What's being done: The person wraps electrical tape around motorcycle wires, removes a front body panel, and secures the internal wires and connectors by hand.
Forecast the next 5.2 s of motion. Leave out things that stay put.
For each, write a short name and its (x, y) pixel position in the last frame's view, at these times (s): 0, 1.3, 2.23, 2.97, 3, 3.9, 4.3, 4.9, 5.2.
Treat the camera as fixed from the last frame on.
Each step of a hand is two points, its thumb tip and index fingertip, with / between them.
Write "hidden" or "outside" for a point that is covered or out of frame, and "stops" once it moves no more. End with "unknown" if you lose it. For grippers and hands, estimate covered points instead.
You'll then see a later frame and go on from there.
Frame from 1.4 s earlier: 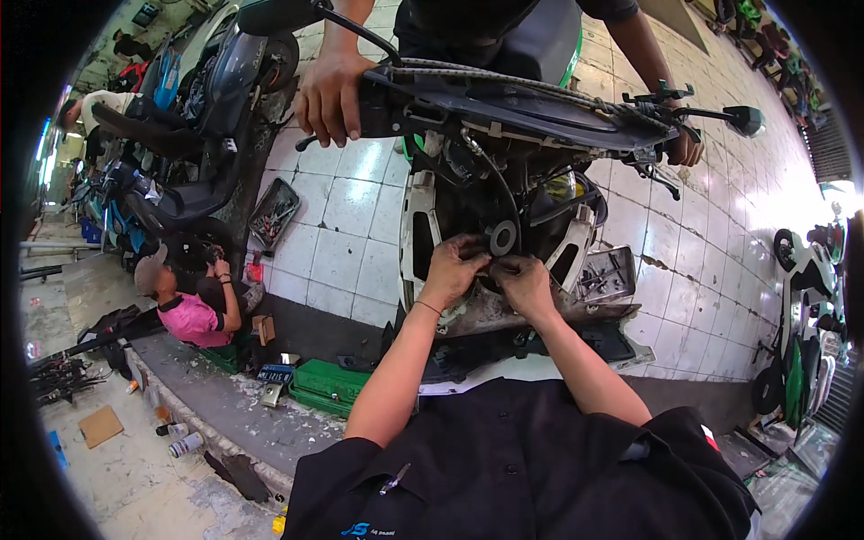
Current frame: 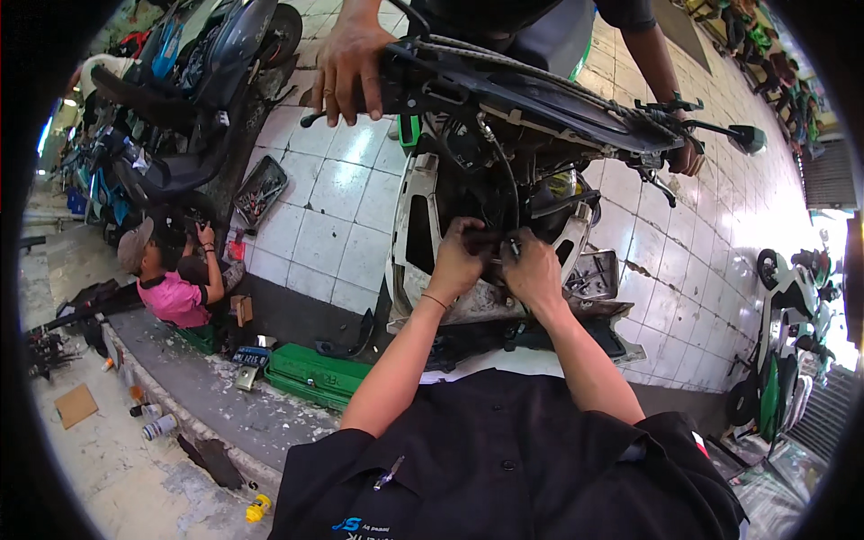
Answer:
black electrical tape roll: (482, 238) (490, 232) (504, 249) hidden hidden hidden hidden hidden hidden
white and black front body panel: (520, 331) (520, 331) (520, 331) (520, 331) (520, 331) (526, 324) (545, 330) (524, 331) (515, 330)
black wire bundle with connectors: (494, 259) (496, 259) (486, 264) (490, 262) (490, 262) (482, 255) (477, 253) (489, 250) (495, 249)
left hand: (495, 246)/(479, 219) (498, 236)/(492, 194) (481, 249)/(481, 239) (490, 244)/(485, 251) (491, 245)/(486, 252) (485, 248)/(468, 243) (486, 235)/(473, 248) (481, 224)/(463, 221) (471, 222)/(460, 217)
right hand: (509, 243)/(516, 232) (501, 249)/(505, 234) (504, 259)/(506, 251) (505, 249)/(509, 242) (503, 251)/(506, 243) (598, 292)/(593, 290) (648, 317)/(641, 314) (621, 331)/(619, 327) (558, 318)/(561, 313)

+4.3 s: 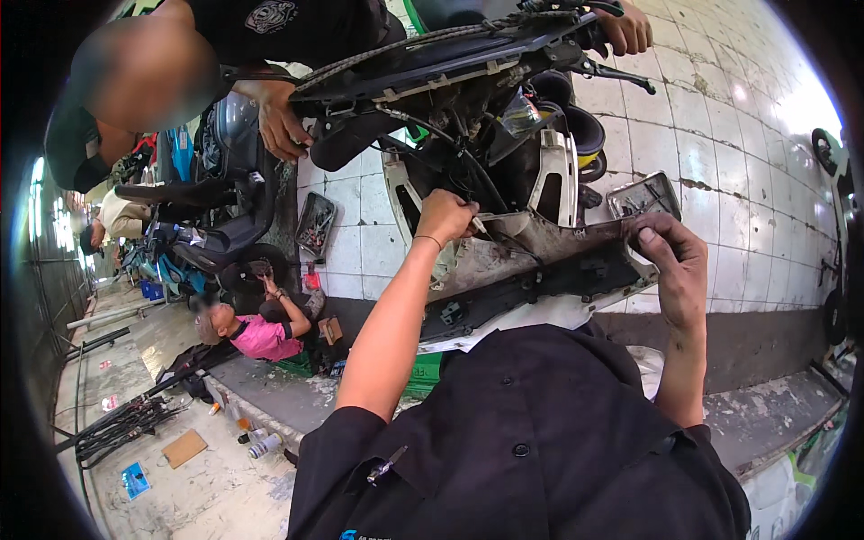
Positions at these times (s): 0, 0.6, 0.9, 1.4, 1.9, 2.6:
white and black front body panel: (537, 275) (520, 282) stops
black wire bundle with connectors: (477, 220) (486, 213) (495, 210) (502, 212) stops
left hand: (478, 200)/(472, 217) (466, 192)/(454, 196) (462, 194)/(454, 193) (483, 164)/(468, 158) (479, 156)/(480, 160) (481, 174)/(477, 160)
right hand: (642, 229)/(635, 229) (608, 255)/(609, 251) (546, 260)/(552, 254) (505, 219)/(515, 207) (515, 224)/(525, 213) (508, 224)/(521, 213)

